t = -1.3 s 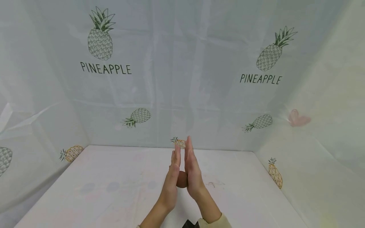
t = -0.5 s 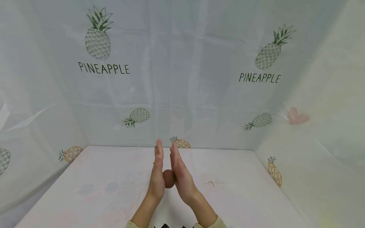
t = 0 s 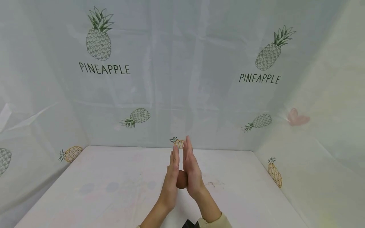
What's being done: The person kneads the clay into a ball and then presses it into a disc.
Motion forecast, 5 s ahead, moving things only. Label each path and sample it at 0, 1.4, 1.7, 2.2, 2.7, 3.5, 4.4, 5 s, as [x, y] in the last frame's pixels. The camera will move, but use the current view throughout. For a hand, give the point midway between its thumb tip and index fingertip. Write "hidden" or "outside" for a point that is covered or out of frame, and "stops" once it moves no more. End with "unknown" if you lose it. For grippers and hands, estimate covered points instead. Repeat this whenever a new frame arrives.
brown clay ball: [182, 179] [182, 178] [174, 180] [177, 179] [179, 179] [180, 178] [171, 178] [187, 178]
left hand: [175, 156] [174, 156] [164, 153] [168, 154] [170, 154] [173, 156] [162, 151] [180, 159]
right hand: [189, 144] [189, 145] [180, 148] [187, 145] [186, 146] [193, 143] [182, 148] [195, 143]

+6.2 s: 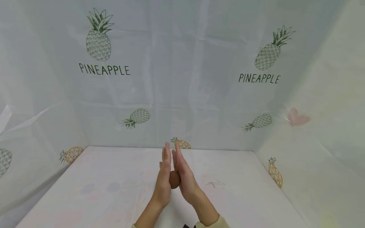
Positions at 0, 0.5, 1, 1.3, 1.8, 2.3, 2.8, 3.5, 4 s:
brown clay ball: [174, 180] [167, 178] [181, 178] [171, 179] [171, 177] [170, 179] [171, 178] [166, 180] [178, 178]
left hand: [166, 153] [156, 149] [171, 156] [162, 151] [161, 152] [160, 151] [162, 152] [158, 150] [170, 156]
right hand: [178, 149] [177, 150] [191, 144] [179, 149] [184, 147] [177, 150] [182, 147] [175, 151] [188, 145]

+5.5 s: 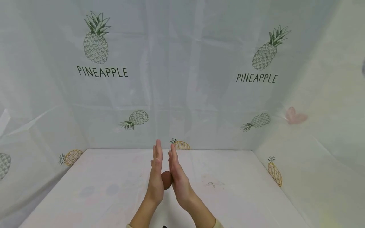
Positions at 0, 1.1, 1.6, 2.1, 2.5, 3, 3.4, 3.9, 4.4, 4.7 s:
brown clay ball: [167, 181] [167, 179] [178, 178] [167, 179] [177, 177] [167, 179] [173, 178] [180, 179] [167, 179] [179, 178]
left hand: [158, 151] [158, 152] [170, 157] [158, 152] [168, 156] [155, 151] [164, 153] [171, 158] [155, 151] [168, 156]
right hand: [176, 151] [177, 150] [188, 145] [178, 149] [190, 144] [175, 151] [183, 147] [185, 146] [179, 149] [192, 144]

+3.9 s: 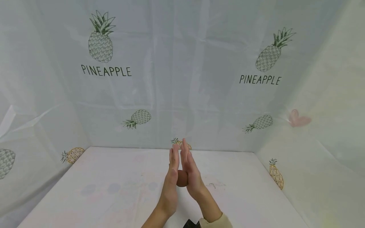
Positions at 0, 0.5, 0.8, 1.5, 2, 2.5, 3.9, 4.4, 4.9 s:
brown clay ball: [182, 179] [169, 179] [181, 178] [166, 179] [179, 178] [167, 180] [181, 178] [172, 180] [182, 178]
left hand: [174, 158] [157, 151] [170, 156] [155, 150] [170, 156] [156, 150] [173, 156] [164, 152] [173, 157]
right hand: [187, 146] [181, 149] [195, 144] [177, 151] [189, 146] [175, 152] [192, 145] [178, 150] [194, 144]

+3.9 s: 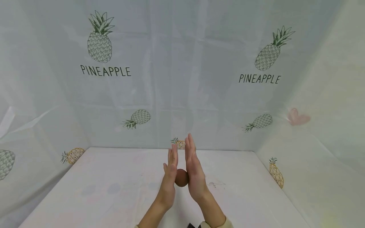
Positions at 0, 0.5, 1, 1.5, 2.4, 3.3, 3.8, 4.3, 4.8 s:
brown clay ball: [181, 178] [172, 180] [182, 178] [173, 180] [175, 179] [183, 178] [168, 180] [174, 178] [173, 179]
left hand: [173, 156] [164, 152] [173, 156] [166, 152] [167, 153] [174, 157] [158, 150] [164, 152] [163, 153]
right hand: [192, 144] [178, 150] [194, 144] [178, 149] [181, 148] [193, 144] [176, 152] [187, 147] [183, 149]

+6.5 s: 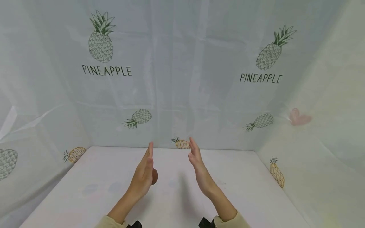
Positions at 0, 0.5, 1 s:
brown clay ball: [154, 177] [142, 183] hidden
left hand: [151, 151] [146, 160] [143, 173]
right hand: [191, 147] [190, 162] [187, 176]

